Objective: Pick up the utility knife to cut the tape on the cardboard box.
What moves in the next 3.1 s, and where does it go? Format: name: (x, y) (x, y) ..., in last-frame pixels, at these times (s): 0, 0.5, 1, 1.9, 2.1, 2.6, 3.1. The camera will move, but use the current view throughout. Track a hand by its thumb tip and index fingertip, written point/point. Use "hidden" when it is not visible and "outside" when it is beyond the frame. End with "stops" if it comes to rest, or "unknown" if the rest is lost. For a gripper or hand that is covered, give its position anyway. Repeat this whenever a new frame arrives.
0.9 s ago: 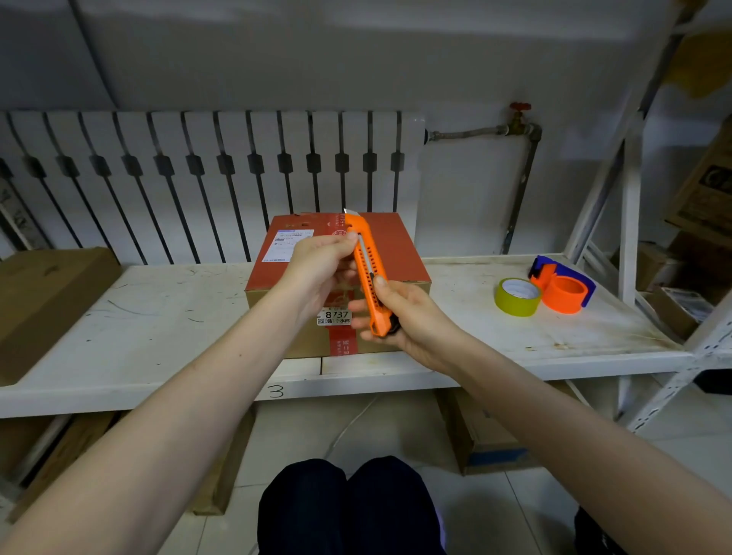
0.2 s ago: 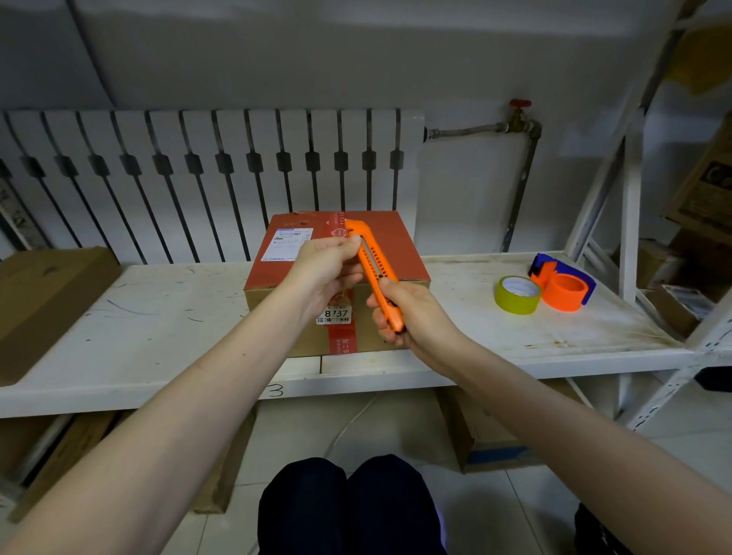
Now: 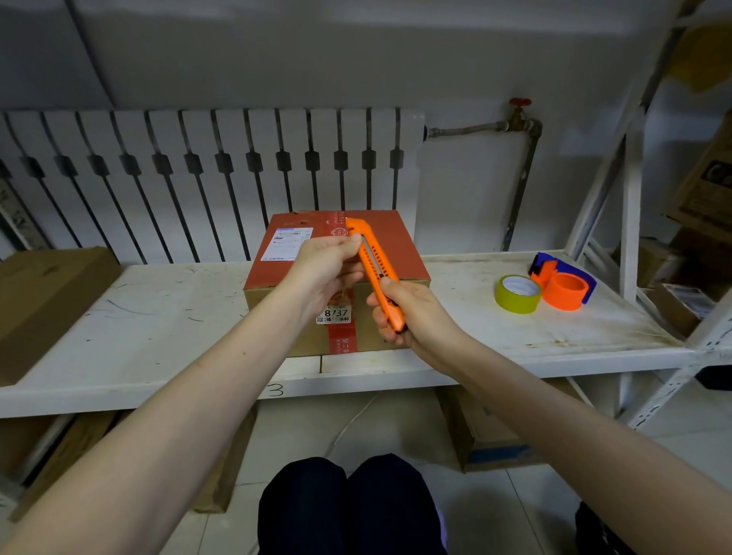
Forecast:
orange utility knife: (375, 272) (376, 275) (382, 280) (468, 254) (496, 285) (482, 299) (473, 286)
left hand: (359, 238)/(370, 246) (360, 239)/(371, 246) (367, 245)/(376, 252) (423, 237)/(425, 240) (421, 252)/(419, 247) (411, 261)/(409, 256) (392, 266)/(391, 260)
right hand: (380, 278)/(367, 303) (380, 281)/(365, 305) (385, 289)/(372, 311) (488, 280)/(488, 267) (507, 291)/(507, 289) (482, 314)/(489, 307) (464, 283)/(466, 276)

